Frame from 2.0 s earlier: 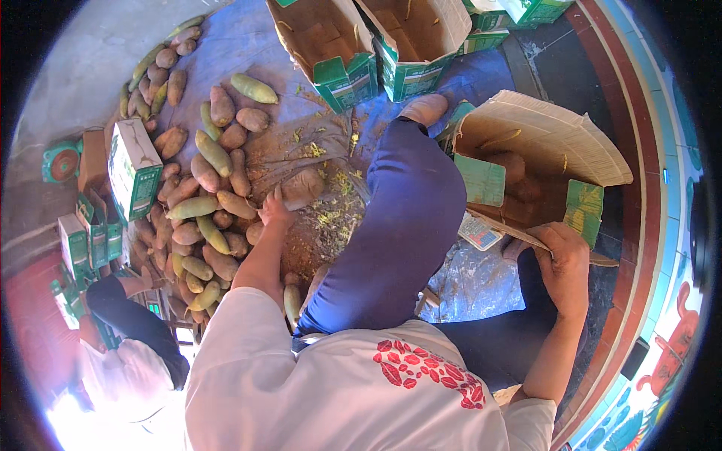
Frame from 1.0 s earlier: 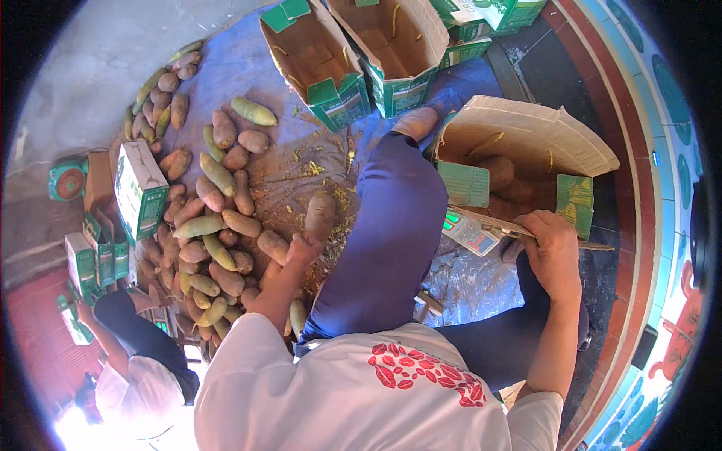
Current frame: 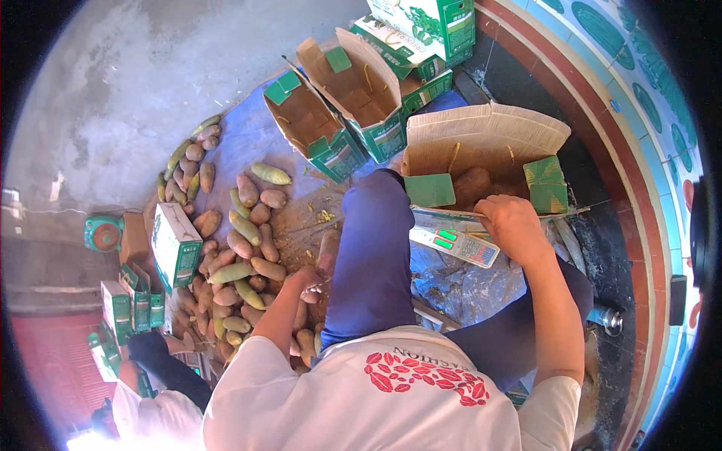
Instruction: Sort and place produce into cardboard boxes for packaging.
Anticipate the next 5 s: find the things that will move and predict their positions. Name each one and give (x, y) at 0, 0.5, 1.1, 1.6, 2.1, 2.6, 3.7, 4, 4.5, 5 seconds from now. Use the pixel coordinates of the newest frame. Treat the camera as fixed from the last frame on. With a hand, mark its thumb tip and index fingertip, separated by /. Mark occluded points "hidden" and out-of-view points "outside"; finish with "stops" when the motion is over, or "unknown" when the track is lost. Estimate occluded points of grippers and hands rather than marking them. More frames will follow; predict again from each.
large brown sweet potato: (328, 251) (325, 221) (319, 137) (481, 164) (513, 177) hidden hidden hidden hidden hidden
left hand: (328, 280)/(324, 286) (302, 250)/(294, 256) (267, 130)/(278, 158) (467, 122)/(470, 147) (511, 151)/(500, 170) (471, 158)/(459, 172) (303, 288)/(300, 286) (306, 300)/(291, 291) (312, 292)/(294, 280) (312, 299)/(297, 283)
right hand: (488, 218)/(488, 216) (473, 213)/(475, 211) (478, 216)/(479, 216) (482, 219)/(475, 215) (480, 219)/(477, 218) (480, 217)/(475, 214) (489, 219)/(487, 217) stops

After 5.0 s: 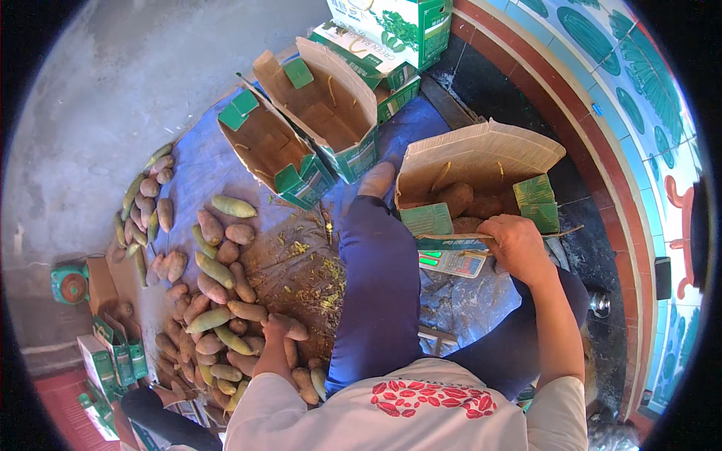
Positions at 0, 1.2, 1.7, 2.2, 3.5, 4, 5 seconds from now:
long brown sweet potato: (289, 327) (304, 344) (328, 314) (404, 211) hidden hidden hidden
left hand: (292, 330)/(274, 315) (304, 330)/(302, 334) (295, 307)/(283, 298) (333, 204)/(308, 188) (248, 308)/(241, 301) (284, 335)/(268, 328) (294, 342)/(276, 342)
right hand: (491, 241)/(490, 234) (484, 240)/(482, 237) (478, 244)/(477, 241) (471, 244)/(466, 239) (449, 234)/(445, 230) (466, 239)/(462, 236) (484, 239)/(480, 228)

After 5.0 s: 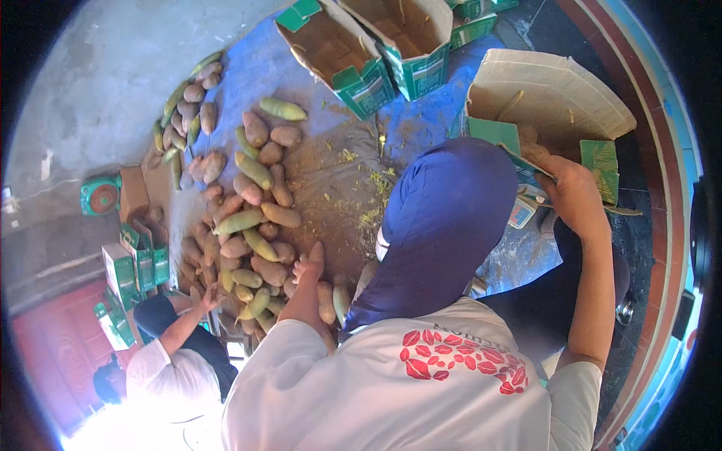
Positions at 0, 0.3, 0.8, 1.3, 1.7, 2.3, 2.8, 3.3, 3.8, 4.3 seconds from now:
plump tapered sweet potato: hidden hidden (308, 307) (308, 307) (308, 307) (311, 259) (329, 101) (511, 105) (507, 113) (507, 113)
left hand: (324, 257)/(306, 255) (331, 273)/(315, 257) (314, 300)/(299, 279) (310, 295)/(291, 282) (315, 300)/(296, 282) (316, 260)/(297, 238) (344, 123)/(303, 86) (528, 139)/(560, 107) (425, 107)/(423, 83) (318, 200)/(310, 188)
right hand: (545, 179)/(542, 167) (547, 181)/(540, 159) (546, 177)/(539, 157) (544, 175)/(542, 159) (543, 173)/(543, 164) (533, 172)/(534, 169) (557, 192)/(556, 188) (550, 189)/(552, 187) (549, 194)/(550, 186) (544, 183)/(548, 171)

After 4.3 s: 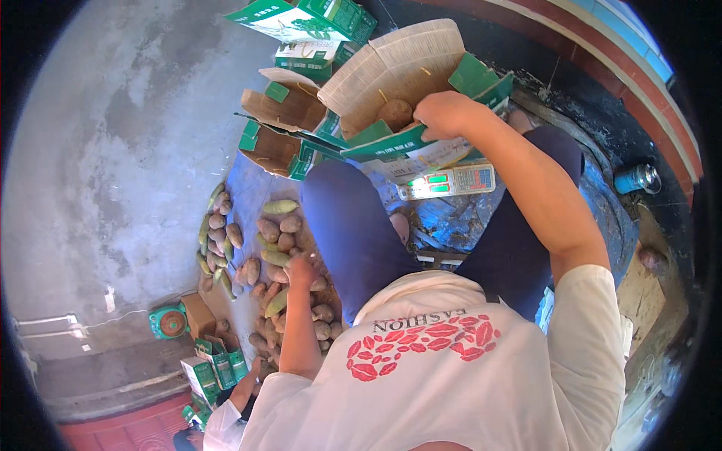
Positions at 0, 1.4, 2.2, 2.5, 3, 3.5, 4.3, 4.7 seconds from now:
oblong brown sweet potato: hidden hidden hidden hidden (333, 317) (271, 224) hidden hidden
right hand: (433, 139)/(435, 128) (443, 139)/(442, 125) (446, 140)/(443, 123) (445, 139)/(442, 123) (442, 143)/(441, 128) (444, 82)/(448, 78) (444, 79)/(450, 76) (442, 87)/(447, 84)

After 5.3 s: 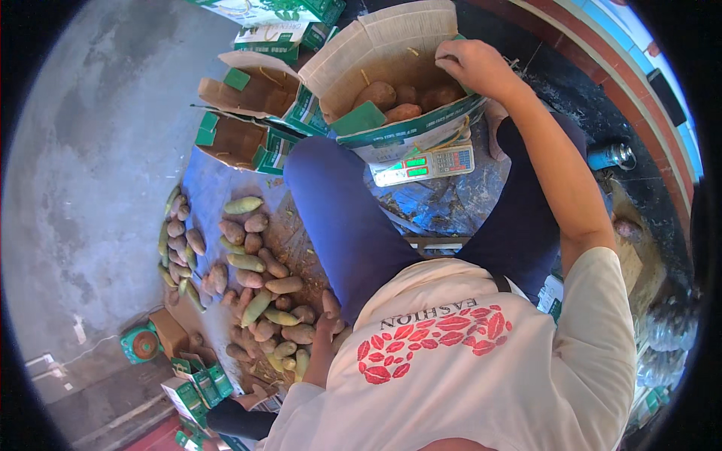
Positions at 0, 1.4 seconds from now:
left hand: (334, 317)/(333, 316) (377, 324)/(366, 307)
right hand: (442, 61)/(444, 57) (515, 45)/(512, 41)

